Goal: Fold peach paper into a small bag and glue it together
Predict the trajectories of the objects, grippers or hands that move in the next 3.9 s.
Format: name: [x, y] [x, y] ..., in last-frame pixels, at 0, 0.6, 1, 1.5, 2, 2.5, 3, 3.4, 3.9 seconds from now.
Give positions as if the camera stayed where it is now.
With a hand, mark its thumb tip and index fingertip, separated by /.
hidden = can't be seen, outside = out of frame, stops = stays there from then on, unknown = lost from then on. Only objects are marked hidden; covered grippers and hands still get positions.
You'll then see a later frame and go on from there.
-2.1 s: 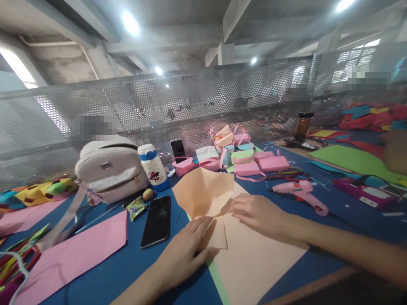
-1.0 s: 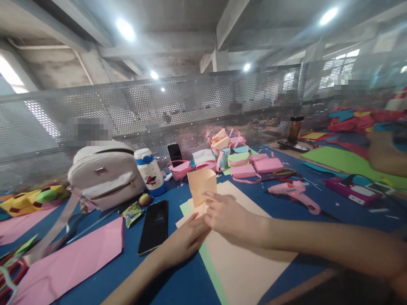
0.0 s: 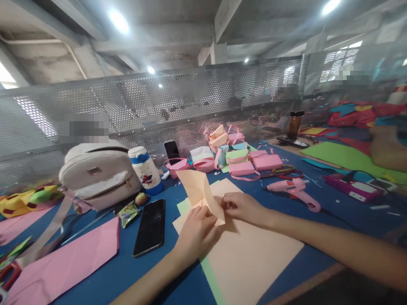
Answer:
folded peach paper: [202, 197] [203, 196] [206, 196] [212, 199] [210, 196] [207, 194] [192, 193] [195, 197] [194, 201]
left hand: [220, 225]/[218, 231] [215, 225]/[217, 234] [212, 227]/[217, 231] [203, 222]/[209, 222] [193, 217]/[199, 206] [192, 216]/[197, 205] [191, 208]/[193, 204] [198, 217]/[201, 225] [186, 219]/[197, 225]
right hand: [226, 212]/[223, 211] [212, 192]/[215, 196] [217, 184]/[213, 195] [219, 189]/[212, 196] [227, 189]/[221, 191] [223, 171]/[214, 171] [205, 212]/[203, 205] [206, 211]/[212, 208] [210, 214]/[217, 215]

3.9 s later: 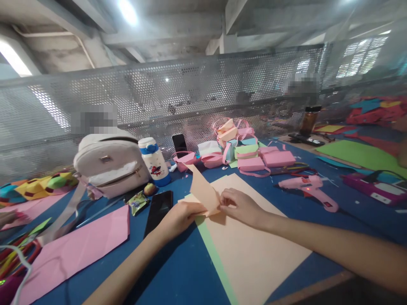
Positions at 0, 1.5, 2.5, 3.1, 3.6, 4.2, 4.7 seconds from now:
folded peach paper: [203, 193] [206, 187] [206, 187] [209, 186] [209, 188] stops
left hand: [195, 210]/[206, 216] [202, 209]/[208, 213] [209, 219]/[216, 215] [210, 218]/[219, 209] [210, 223]/[225, 214] [211, 226]/[228, 217] [210, 223]/[225, 214]
right hand: [219, 207]/[226, 208] [224, 198]/[222, 198] [222, 205]/[218, 204] [225, 201]/[223, 201] [223, 209]/[222, 209] [223, 214]/[225, 215] [226, 200]/[225, 201]

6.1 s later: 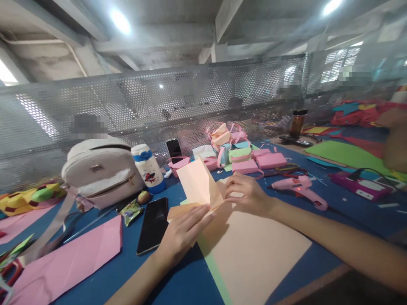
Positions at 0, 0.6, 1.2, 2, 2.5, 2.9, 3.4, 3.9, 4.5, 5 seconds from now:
folded peach paper: [200, 188] [208, 197] [203, 196] [203, 199] [206, 198] [212, 195] [207, 196] [210, 199] [208, 189] [210, 193]
left hand: [200, 224]/[214, 214] [193, 217]/[210, 217] [204, 213]/[203, 200] [217, 228]/[205, 224] [216, 226]/[209, 210] [209, 221]/[212, 196] [208, 243]/[212, 200] [212, 251]/[213, 203] [203, 219]/[204, 194] [204, 219]/[204, 195]
right hand: [224, 199]/[225, 200] [220, 206]/[208, 199] [219, 220]/[222, 221] [214, 227]/[214, 232] [211, 224]/[212, 233] [203, 207]/[209, 221] [203, 212]/[208, 226] [205, 222]/[208, 233] [200, 206]/[217, 212] [195, 199]/[201, 214]

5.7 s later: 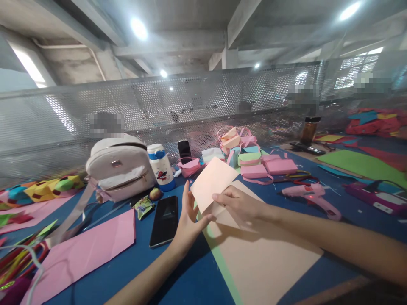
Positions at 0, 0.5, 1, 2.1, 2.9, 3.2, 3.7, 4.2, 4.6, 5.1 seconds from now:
folded peach paper: [214, 188] [208, 187] [204, 185] stops
pink hot glue gun: [313, 194] [313, 194] [312, 194] [240, 203] [240, 201] [238, 200] [237, 200] [239, 199] [243, 197] [248, 192]
left hand: [212, 212]/[188, 179] [208, 209]/[186, 180] [204, 205]/[183, 180] [208, 210]/[183, 182] stops
right hand: [208, 196]/[213, 214] [255, 209]/[243, 206] [308, 206]/[309, 208] [238, 220]/[238, 224] [240, 219]/[263, 238] [238, 217]/[264, 239] [236, 216]/[238, 225] [239, 214]/[244, 228] [243, 213]/[267, 235] [248, 208]/[268, 226]

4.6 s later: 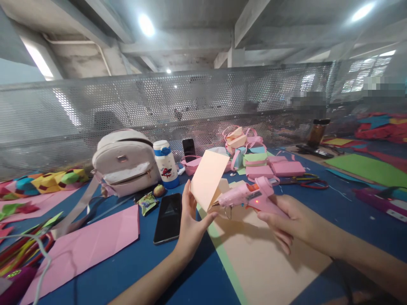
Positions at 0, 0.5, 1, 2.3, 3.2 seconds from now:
pink hot glue gun: [256, 196] [262, 192] [266, 188] [267, 187] [271, 186]
right hand: [254, 213]/[279, 237] [260, 208]/[280, 227] [265, 207]/[289, 230] [267, 204]/[285, 224] [271, 204]/[278, 216]

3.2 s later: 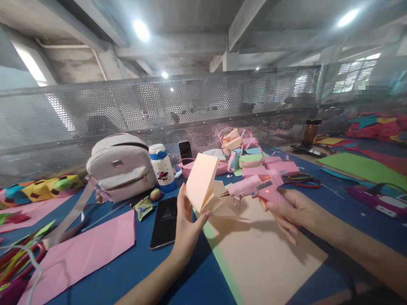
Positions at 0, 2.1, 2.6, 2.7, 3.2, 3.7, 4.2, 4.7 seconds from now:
pink hot glue gun: [263, 187] [306, 191] stops
left hand: [209, 207]/[185, 183] [210, 205]/[184, 182] [209, 207]/[184, 182] [209, 208]/[185, 182] [209, 207]/[184, 183] [211, 209]/[190, 183] [212, 210]/[194, 185] [212, 211]/[196, 186]

